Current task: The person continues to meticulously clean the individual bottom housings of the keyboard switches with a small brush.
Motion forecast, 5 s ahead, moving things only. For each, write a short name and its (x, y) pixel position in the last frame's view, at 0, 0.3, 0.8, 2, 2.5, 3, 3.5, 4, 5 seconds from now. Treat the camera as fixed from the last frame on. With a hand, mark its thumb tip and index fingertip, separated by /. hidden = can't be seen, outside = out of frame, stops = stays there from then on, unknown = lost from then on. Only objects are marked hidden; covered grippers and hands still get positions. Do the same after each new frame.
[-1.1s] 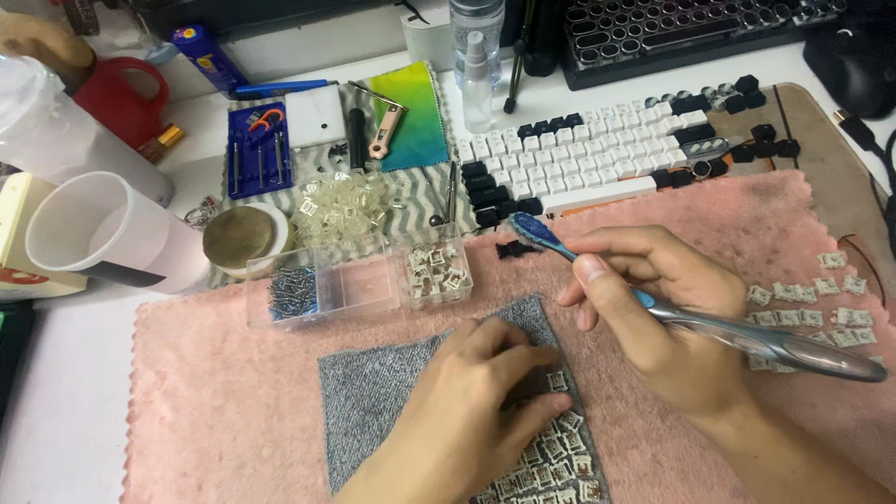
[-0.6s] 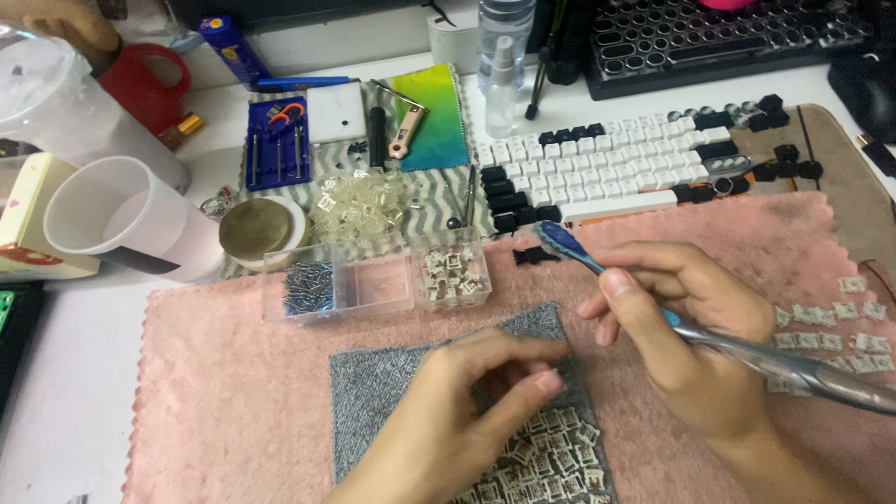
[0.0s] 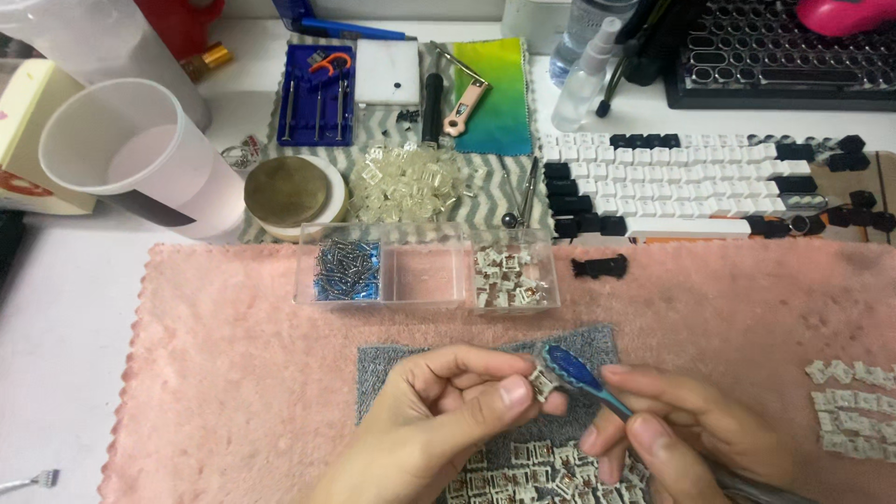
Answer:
blue and silver toothbrush: (714, 476) (684, 480) (672, 478) (674, 475) (670, 470) (683, 481) (712, 470) (715, 444) (742, 496)
white switch bottom housing: (542, 382) hidden hidden (508, 352) (512, 365) (509, 359) (524, 387) (543, 420) (516, 385)
left hand: (523, 404)/(528, 380) (531, 411)/(526, 376) (536, 411)/(522, 351) (496, 386)/(480, 314) (505, 393)/(496, 330) (502, 388)/(489, 326) (520, 415)/(502, 313) (542, 437)/(542, 340) (522, 422)/(499, 395)
right hand: (642, 435)/(604, 365) (607, 443)/(576, 388) (594, 425)/(575, 381) (596, 413)/(567, 374) (591, 413)/(562, 379) (603, 422)/(575, 387) (607, 439)/(577, 407) (605, 419)/(572, 404) (628, 440)/(596, 407)

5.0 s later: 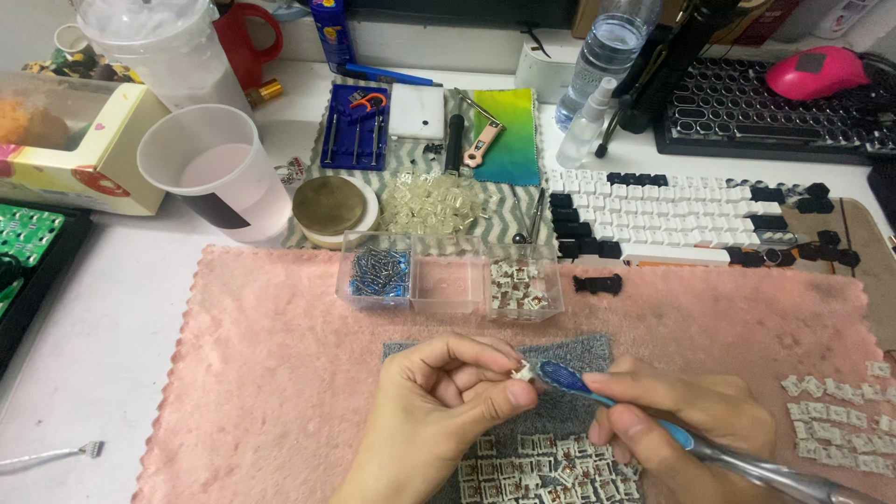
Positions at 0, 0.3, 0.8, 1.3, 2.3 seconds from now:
blue and silver toothbrush: (707, 451) (707, 444) (683, 443) (681, 469) (774, 401)
left hand: (527, 404)/(508, 381) (529, 406)/(515, 379) (512, 392)/(520, 328) (517, 384)/(541, 355) (510, 314)/(521, 295)
right hand: (617, 411)/(590, 385) (628, 416)/(604, 390) (604, 393)/(584, 364) (592, 424)/(576, 391) (686, 339)/(667, 304)

